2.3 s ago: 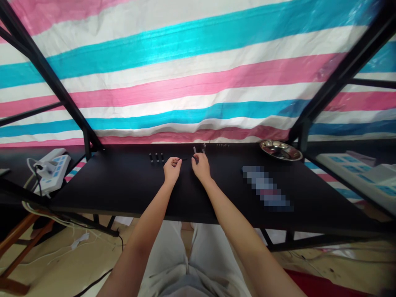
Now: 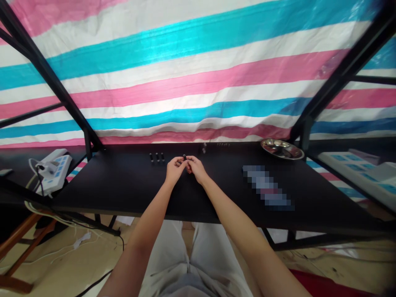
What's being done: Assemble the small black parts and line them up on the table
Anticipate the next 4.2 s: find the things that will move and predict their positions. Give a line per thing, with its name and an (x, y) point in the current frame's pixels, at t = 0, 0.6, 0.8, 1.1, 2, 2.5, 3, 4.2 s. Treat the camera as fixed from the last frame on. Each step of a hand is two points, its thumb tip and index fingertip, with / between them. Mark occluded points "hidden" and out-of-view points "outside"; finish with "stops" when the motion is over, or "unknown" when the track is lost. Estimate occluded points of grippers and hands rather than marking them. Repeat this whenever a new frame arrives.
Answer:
small black bolt-like part: (184, 157) (175, 154) (172, 154) (170, 156) stops
left hand: (187, 162)/(184, 160) (181, 160)/(179, 160) (177, 159)/(175, 160) (174, 161)/(172, 161) (171, 159)/(169, 160) (170, 162)/(168, 162) (191, 168)/(192, 164) (191, 159)/(191, 157)
right hand: (187, 160)/(186, 159) (187, 159)/(186, 158) (187, 159)/(187, 159) (187, 160)/(187, 159) (188, 160)/(186, 159) (188, 160)/(186, 159) (204, 156)/(201, 155) (199, 161)/(203, 155)

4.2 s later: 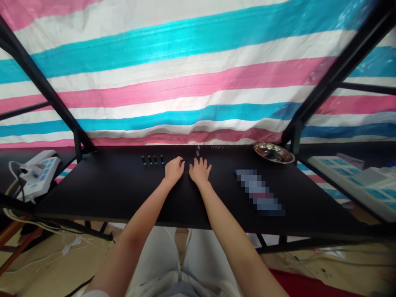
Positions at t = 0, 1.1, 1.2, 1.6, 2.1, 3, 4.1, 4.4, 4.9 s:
small black bolt-like part: hidden (180, 165) (179, 163) (178, 160) (178, 161) (182, 164) (177, 167) (174, 165) (170, 157)
small silvery sleeve: (197, 153) (196, 150) (192, 150) (187, 160) (188, 159) hidden hidden hidden hidden
left hand: (183, 163)/(183, 161) (179, 166)/(178, 165) (178, 165)/(178, 164) (175, 162)/(175, 161) (177, 162)/(177, 162) (180, 165)/(180, 163) (177, 164)/(176, 164) (164, 159)/(167, 163) (152, 157)/(159, 162)
right hand: (192, 165)/(196, 159) (193, 159)/(193, 156) (195, 158)/(194, 156) stops

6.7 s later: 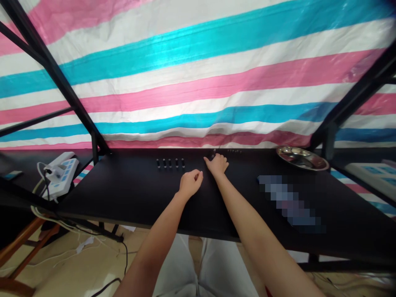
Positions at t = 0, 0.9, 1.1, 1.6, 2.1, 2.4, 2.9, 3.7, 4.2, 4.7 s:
small black bolt-like part: hidden (199, 167) (199, 169) (197, 167) (199, 167) (200, 168) (196, 158) (191, 161) stops
small silvery sleeve: (213, 153) hidden hidden (201, 168) (202, 169) hidden hidden hidden hidden hidden
left hand: (201, 173)/(201, 180) (197, 172)/(199, 162) (197, 173)/(198, 166) (194, 166)/(193, 165) (198, 170)/(197, 168) (197, 170)/(196, 168) (180, 162)/(182, 163) (180, 163)/(183, 164) (191, 172)/(191, 160) (190, 171)/(189, 160)
right hand: (206, 158)/(215, 156) (200, 170)/(199, 170) (200, 172)/(197, 170) (201, 170)/(198, 167) (202, 171)/(198, 166) (200, 173)/(198, 162) (194, 164)/(196, 165) (190, 167)/(191, 168) stops

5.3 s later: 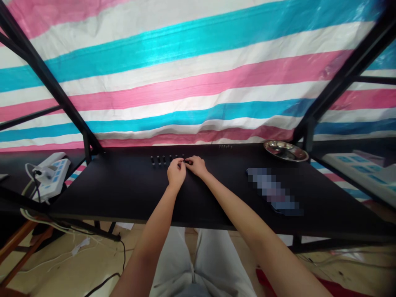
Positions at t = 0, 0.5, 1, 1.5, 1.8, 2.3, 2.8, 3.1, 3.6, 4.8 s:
small black bolt-like part: (183, 157) (184, 157) (184, 157) (184, 157) (184, 157) (184, 157) (183, 158) (182, 160) (190, 165) (193, 169)
small silvery sleeve: hidden (184, 163) (184, 163) (184, 163) (184, 163) (184, 163) (182, 163) (186, 164) (194, 166) (198, 167)
left hand: (182, 164)/(184, 161) (198, 177)/(198, 169) (198, 178)/(199, 170) (198, 178)/(198, 169) (196, 178)/(198, 170) (177, 164)/(180, 161) (170, 164)/(173, 161) (177, 163)/(177, 158) (189, 166)/(187, 164) (189, 166)/(190, 176)
right hand: (185, 163)/(186, 162) (200, 173)/(197, 167) (201, 174)/(197, 167) (201, 174)/(198, 167) (200, 174)/(198, 167) (196, 166)/(193, 163) (182, 163)/(184, 162) (186, 164)/(185, 163) (196, 167)/(192, 162) (200, 162)/(198, 160)

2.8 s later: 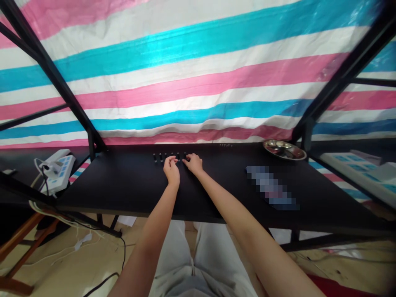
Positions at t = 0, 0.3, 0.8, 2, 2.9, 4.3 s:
small black bolt-like part: (184, 155) (184, 156) (192, 161) (194, 164) (188, 160) hidden
small silvery sleeve: (184, 160) (188, 161) (195, 162) (200, 163) (200, 157) (197, 163)
left hand: (172, 160)/(175, 157) (179, 159)/(179, 154) (191, 162)/(189, 160) (190, 162)/(192, 171) (184, 158)/(186, 165) unknown
right hand: (184, 160)/(185, 159) (187, 160)/(186, 159) (197, 163)/(194, 158) (201, 158)/(199, 157) (208, 158)/(203, 155) (196, 164)/(197, 164)

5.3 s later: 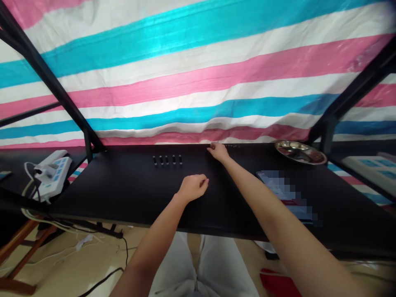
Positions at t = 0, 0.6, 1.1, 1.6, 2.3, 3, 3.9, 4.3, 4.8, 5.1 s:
small black bolt-like part: (180, 158) (180, 158) (180, 158) (185, 161) (194, 167) (197, 169) (194, 168) (188, 166) (191, 167) (194, 166)
small silvery sleeve: (181, 163) (181, 163) (181, 163) (188, 163) (200, 164) (200, 166) (197, 166) (195, 170) (211, 164) (218, 157)
left hand: (207, 181)/(205, 186) (206, 180)/(205, 186) (196, 173)/(196, 175) (185, 167)/(179, 152) (193, 167)/(193, 164) (196, 167)/(194, 169) (195, 166)/(192, 167) (192, 167)/(189, 168) (194, 170)/(192, 168) (198, 170)/(196, 171)
right hand: (208, 149)/(209, 150) (212, 153)/(210, 152) (216, 152)/(216, 146) (209, 165)/(203, 162) (205, 165)/(204, 170) (202, 166)/(201, 175) (200, 168)/(199, 171) (196, 173)/(194, 172) (211, 165)/(210, 163) (219, 160)/(218, 158)

